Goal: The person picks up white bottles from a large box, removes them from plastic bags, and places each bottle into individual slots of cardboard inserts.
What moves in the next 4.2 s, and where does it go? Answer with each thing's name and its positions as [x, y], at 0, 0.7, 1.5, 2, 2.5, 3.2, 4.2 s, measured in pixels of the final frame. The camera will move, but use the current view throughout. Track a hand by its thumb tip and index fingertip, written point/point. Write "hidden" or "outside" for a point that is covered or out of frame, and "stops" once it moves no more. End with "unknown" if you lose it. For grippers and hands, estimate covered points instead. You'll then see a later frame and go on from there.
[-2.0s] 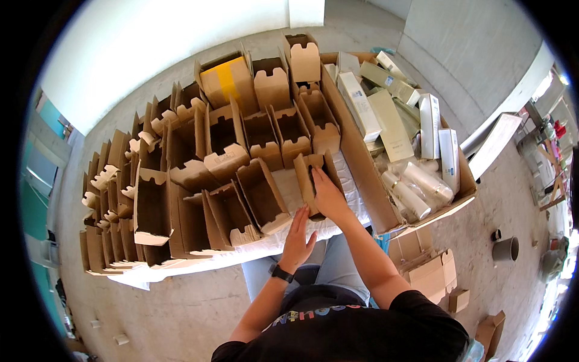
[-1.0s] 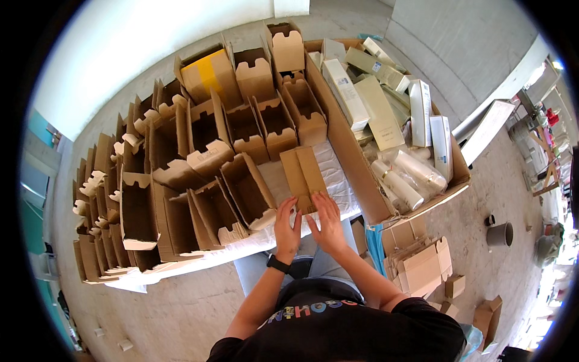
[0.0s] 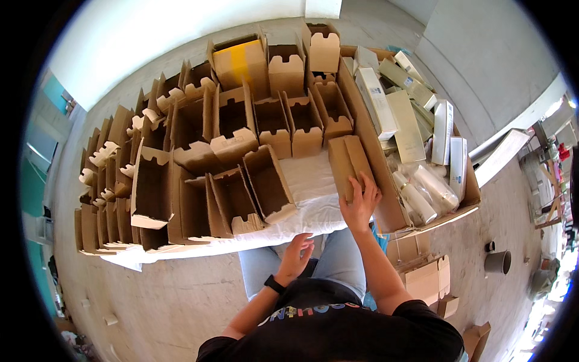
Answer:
small brown cardboard box: [322, 49] [322, 49] [322, 49] [319, 48] [338, 40] [344, 173] [314, 208]
left hand: [312, 247]/[311, 235] [307, 249]/[307, 238] [287, 263]/[286, 255] [283, 267]/[282, 259] [291, 266]/[291, 257] [304, 270]/[305, 261] [314, 252]/[307, 230]
right hand: [345, 198]/[352, 179] [335, 206]/[344, 189] [329, 79]/[335, 56] [330, 53]/[329, 36] [357, 45]/[358, 42] [393, 198]/[394, 188] [322, 252]/[318, 236]

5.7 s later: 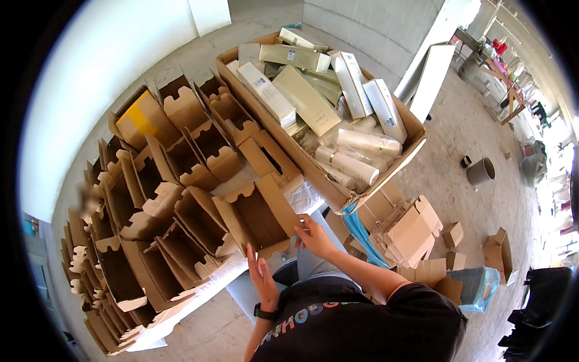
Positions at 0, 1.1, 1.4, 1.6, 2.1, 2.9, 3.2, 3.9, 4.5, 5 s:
small brown cardboard box: [258, 217] [256, 222] [258, 222] [257, 223] [259, 220] [259, 214] [260, 220] [260, 222] [264, 218] [269, 211]
white bottle in clear plastic bag: [368, 143] [363, 142] [370, 120] [399, 117] [370, 137] [268, 229] [260, 213] [264, 218] stops
left hand: [264, 261]/[248, 246] [274, 263]/[250, 246] [273, 262]/[250, 246] [273, 262]/[250, 247] [275, 260]/[253, 245] [279, 260]/[258, 244] [278, 258]/[254, 242] [280, 258]/[255, 242] [278, 257]/[255, 241] [284, 266]/[252, 248]
right hand: [295, 228]/[294, 219] [362, 153]/[364, 133] [369, 131]/[381, 115] [402, 116]/[399, 105] [385, 127]/[353, 121] [265, 227]/[261, 214] [258, 223]/[259, 194] [276, 211]/[266, 194] stops

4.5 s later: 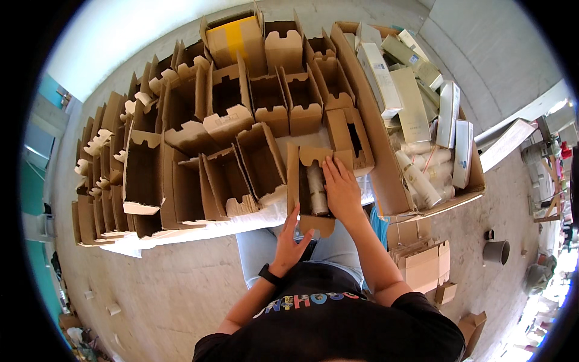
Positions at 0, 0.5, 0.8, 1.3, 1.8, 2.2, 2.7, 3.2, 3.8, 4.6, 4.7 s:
left hand: [312, 231]/[297, 205] [313, 242]/[293, 210] [315, 231]/[301, 197] [310, 226]/[307, 200] [314, 221]/[309, 200] [313, 216]/[308, 201] [311, 211]/[301, 194] [309, 213]/[296, 193] [297, 239]/[294, 224] [286, 249]/[291, 243] [287, 247]/[293, 241]
right hand: [329, 186]/[326, 162] [327, 189]/[327, 165] [327, 189]/[326, 164] [326, 189]/[324, 167] [328, 200]/[327, 181] unknown

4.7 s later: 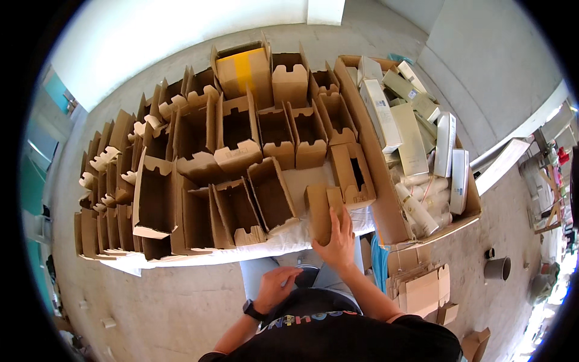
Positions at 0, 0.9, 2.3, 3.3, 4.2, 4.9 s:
small brown cardboard box: [325, 213] [322, 225] [328, 46] [325, 81] stops
small brown cardboard box: [324, 81] [321, 84] [247, 199] [296, 208] [318, 222] [318, 227]
left hand: [292, 274]/[297, 269] [326, 82]/[316, 90] [218, 250]/[211, 244] [264, 243]/[255, 228] [305, 251]/[303, 237] [315, 256]/[303, 237]
right hand: [317, 240]/[334, 207] [317, 250]/[328, 218] [320, 57]/[333, 36] [359, 166]/[357, 157] [343, 258]/[346, 244] [339, 261]/[340, 254]

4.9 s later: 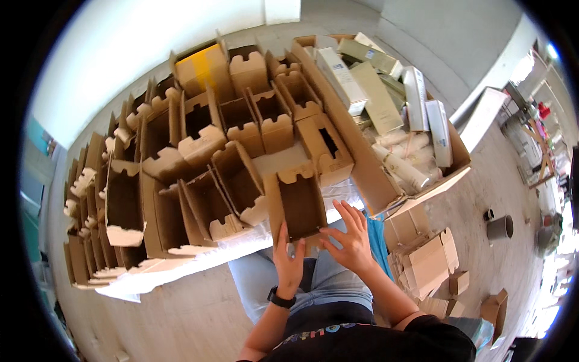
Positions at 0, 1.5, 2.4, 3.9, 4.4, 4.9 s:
white bottle with gold band: [401, 167] [396, 164] [453, 157] [294, 209] stops
left hand: [301, 240]/[284, 222] [305, 246]/[280, 222] [303, 247]/[280, 223] [310, 246]/[286, 222] stops
right hand: [327, 239]/[326, 231] [397, 162]/[405, 153] [454, 175]/[443, 165] [306, 233]/[314, 201] [316, 205]/[323, 174] [304, 202]/[306, 171]

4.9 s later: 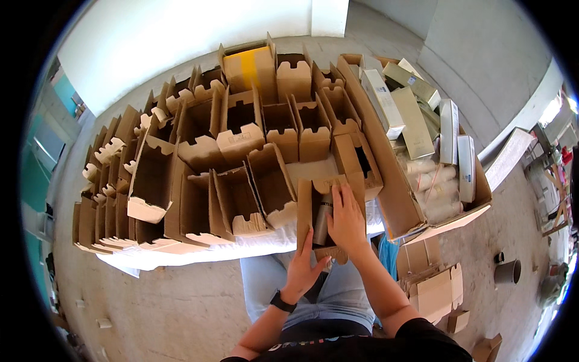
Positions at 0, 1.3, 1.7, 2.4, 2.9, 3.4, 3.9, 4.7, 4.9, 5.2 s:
small brown cardboard box: [329, 215] [338, 215] [337, 215] [336, 213] [330, 214] [329, 212] [327, 209] [335, 220] [354, 196] [344, 72]
left hand: [330, 258]/[310, 228] [333, 266]/[310, 229] [329, 263]/[314, 231] [327, 260]/[316, 234] [320, 256]/[314, 234] [319, 244]/[305, 228] [319, 249]/[306, 229] [277, 281]/[277, 273] [279, 281]/[279, 274] [281, 283]/[280, 278]
right hand: [330, 214]/[338, 185] [333, 217]/[335, 195] [339, 216]/[337, 196] [339, 217]/[336, 197] [353, 215]/[362, 193] [343, 240]/[356, 216] [316, 243]/[332, 219] [345, 247]/[358, 206] [376, 229]/[386, 179] [357, 83]/[365, 52]

